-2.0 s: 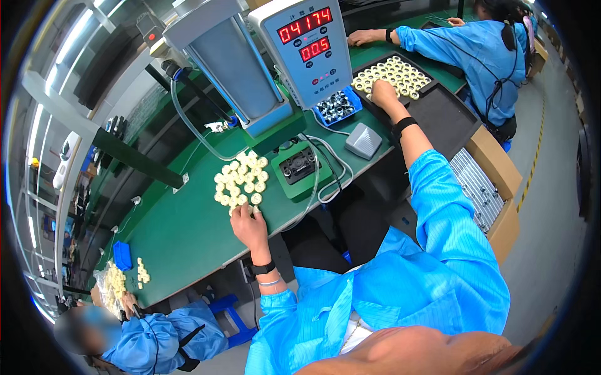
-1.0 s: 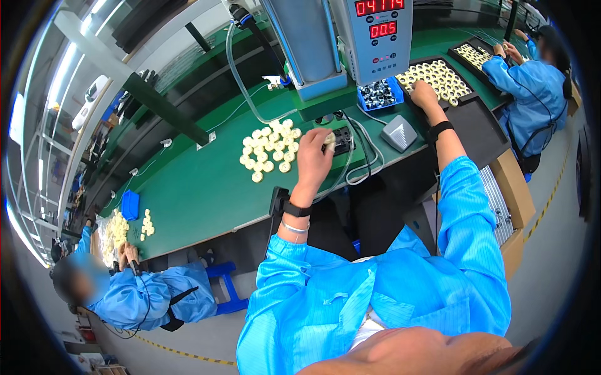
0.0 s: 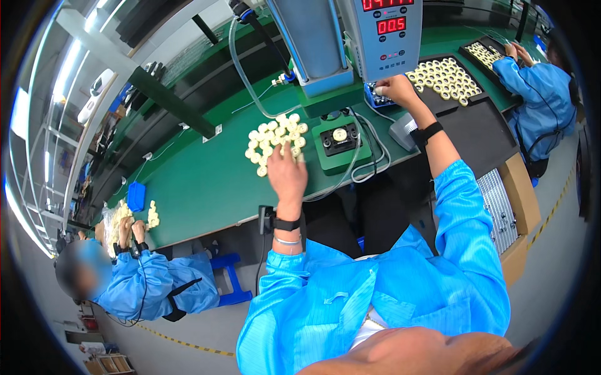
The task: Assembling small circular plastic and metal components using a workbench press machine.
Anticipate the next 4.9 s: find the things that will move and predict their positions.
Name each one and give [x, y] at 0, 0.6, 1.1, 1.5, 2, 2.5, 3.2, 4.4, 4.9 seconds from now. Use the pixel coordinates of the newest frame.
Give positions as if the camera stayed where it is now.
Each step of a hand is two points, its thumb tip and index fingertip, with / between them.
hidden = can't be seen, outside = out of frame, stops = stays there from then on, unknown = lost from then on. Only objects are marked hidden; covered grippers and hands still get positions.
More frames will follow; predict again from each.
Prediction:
cream plastic wheel: [340, 135] [340, 135] [340, 135] [340, 135] [340, 135] [340, 135] [340, 135] [345, 123] [424, 89]
small metal insert: [373, 89] [372, 91] [376, 87] [345, 114] [332, 116] [326, 118] hidden hidden hidden
left hand: [299, 158]/[287, 141] [292, 172]/[287, 159] stops
right hand: [379, 93]/[379, 88] [372, 93]/[369, 86] [379, 83]/[376, 84] [354, 110]/[343, 112] [346, 111]/[333, 113] [354, 108]/[336, 112] [395, 140]/[399, 116] [345, 125]/[350, 115] [430, 89]/[430, 89]

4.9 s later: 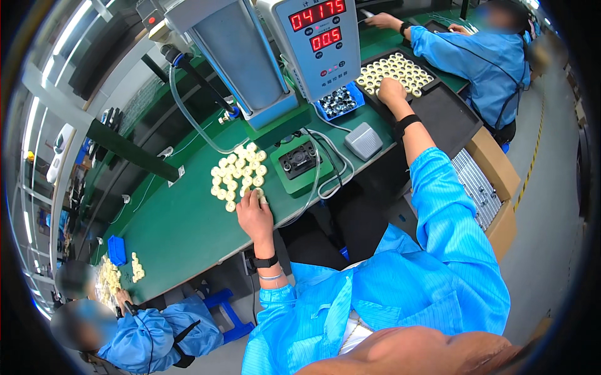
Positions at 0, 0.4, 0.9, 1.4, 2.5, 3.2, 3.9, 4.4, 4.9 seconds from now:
cream plastic wheel: [258, 193] [260, 192] [301, 153] [301, 154] hidden hidden [301, 154] stops
small metal insert: hidden hidden hidden [326, 102] [293, 139] [282, 141] hidden hidden hidden
left hand: [260, 201]/[255, 191] [262, 201]/[257, 189] [297, 162]/[298, 150] [295, 162]/[298, 147] [258, 193]/[251, 178] [260, 199]/[255, 189] stops
right hand: [385, 88]/[385, 88] [385, 86]/[386, 84] [354, 116]/[357, 103] [331, 104]/[328, 103] [303, 135]/[291, 139] [303, 134]/[287, 138] [309, 133]/[300, 143] [351, 142]/[356, 127] [355, 141]/[357, 119]

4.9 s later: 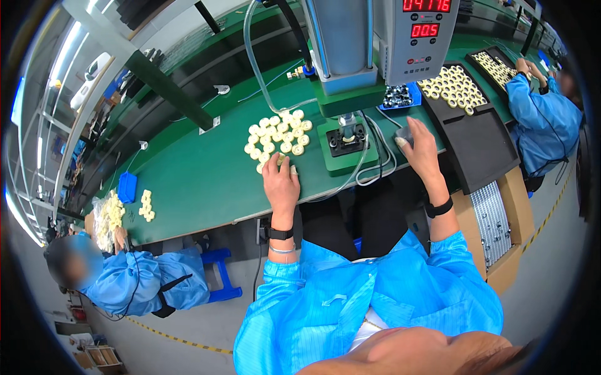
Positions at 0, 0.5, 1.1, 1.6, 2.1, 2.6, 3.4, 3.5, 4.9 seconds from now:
cream plastic wheel: [348, 138] [340, 120] [439, 97] hidden hidden hidden hidden hidden hidden
cream plastic wheel: hidden [280, 159] [280, 164] [335, 144] [352, 135] [353, 134] [350, 138] [351, 137] hidden
small metal insert: hidden hidden hidden hidden hidden hidden [366, 122] [365, 121] [339, 114]
left hand: [290, 170]/[287, 158] [283, 171]/[278, 157] [281, 171]/[276, 161] [333, 150]/[326, 132] [344, 141]/[340, 128] [348, 141]/[348, 127] [343, 142]/[348, 131] [344, 143]/[349, 131] [272, 178]/[262, 166]
right hand: [402, 138]/[410, 117] [342, 124]/[345, 112] [443, 97]/[442, 96] [424, 99]/[429, 88] [400, 101]/[401, 89] [396, 95]/[395, 95] [374, 118]/[366, 114] [372, 118]/[365, 114] [363, 110]/[349, 110]

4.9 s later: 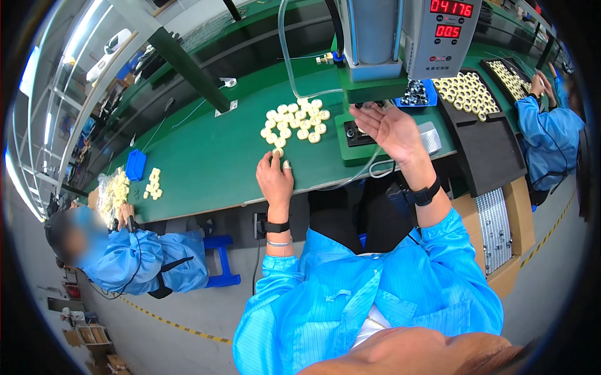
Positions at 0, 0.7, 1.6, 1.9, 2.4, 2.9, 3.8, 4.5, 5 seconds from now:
cream plastic wheel: hidden [368, 119] [368, 119] [366, 109] [458, 100] [449, 104] hidden hidden hidden
cream plastic wheel: [278, 152] [279, 151] [284, 153] [286, 154] [286, 154] [330, 143] [375, 125] stops
small metal insert: hidden hidden hidden hidden hidden hidden hidden [401, 91] [415, 88]
left hand: [285, 164]/[277, 152] [284, 161]/[274, 148] [282, 162]/[277, 149] [282, 162]/[278, 150] [280, 163]/[275, 150] [319, 153]/[316, 138] [361, 135]/[358, 128] [362, 135]/[367, 120] [362, 133]/[367, 122]
right hand: [382, 104]/[368, 103] [412, 144]/[418, 123] [398, 135]/[408, 111] [358, 121]/[363, 104] [453, 104]/[451, 96] [452, 104]/[448, 102] [403, 97]/[399, 93] [406, 92]/[401, 90] [423, 91]/[416, 86]

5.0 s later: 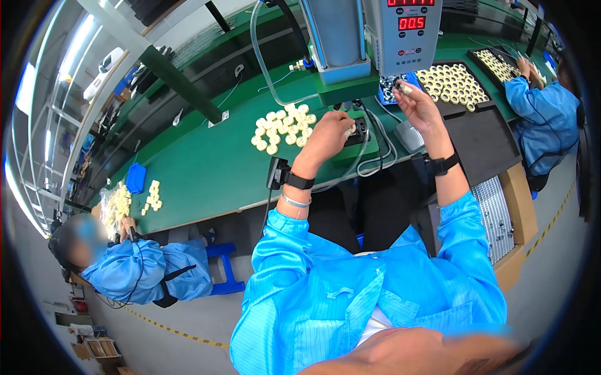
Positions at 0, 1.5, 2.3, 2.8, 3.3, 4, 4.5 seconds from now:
cream plastic wheel: [351, 128] [353, 111] [353, 111] [360, 113] [450, 94] [442, 96] hidden
cream plastic wheel: hidden [272, 149] [272, 149] [272, 149] [272, 149] [279, 152] [315, 131]
left hand: [347, 133]/[352, 123] [279, 164]/[273, 150] [282, 162]/[274, 148] [284, 161]/[276, 147] [279, 162]/[271, 150] [280, 160]/[278, 157] [312, 131]/[311, 122]
right hand: [405, 86]/[398, 83] [402, 143]/[407, 124] [389, 133]/[401, 106] [356, 127]/[356, 109] [448, 100]/[446, 93] [440, 103]/[439, 100] [415, 109]/[416, 97]

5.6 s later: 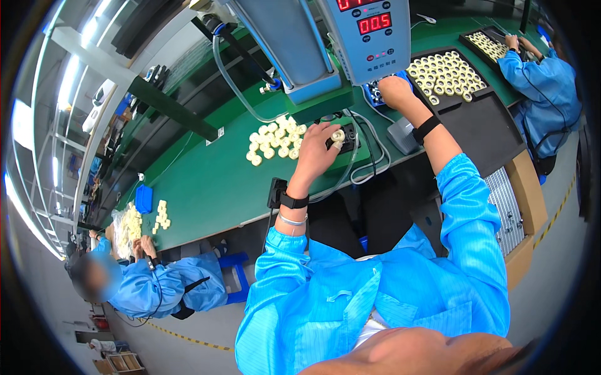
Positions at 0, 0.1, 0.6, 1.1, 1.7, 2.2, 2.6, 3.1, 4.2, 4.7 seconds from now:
small metal insert: hidden hidden hidden hidden [387, 96] [376, 106] [346, 119] [333, 119] hidden hidden
left hand: [338, 143]/[336, 125] [338, 144]/[337, 126] [339, 138]/[338, 125] [305, 144]/[302, 125] [275, 166]/[273, 156] [275, 172]/[271, 162] [275, 175]/[271, 164] stops
right hand: [387, 93]/[387, 93] [387, 95]/[386, 93] [387, 95]/[388, 92] [391, 90]/[389, 89] [396, 99]/[391, 98] [380, 106]/[372, 98] [353, 119]/[347, 113] [338, 123]/[335, 107] [401, 145]/[405, 118] [394, 139]/[403, 117]

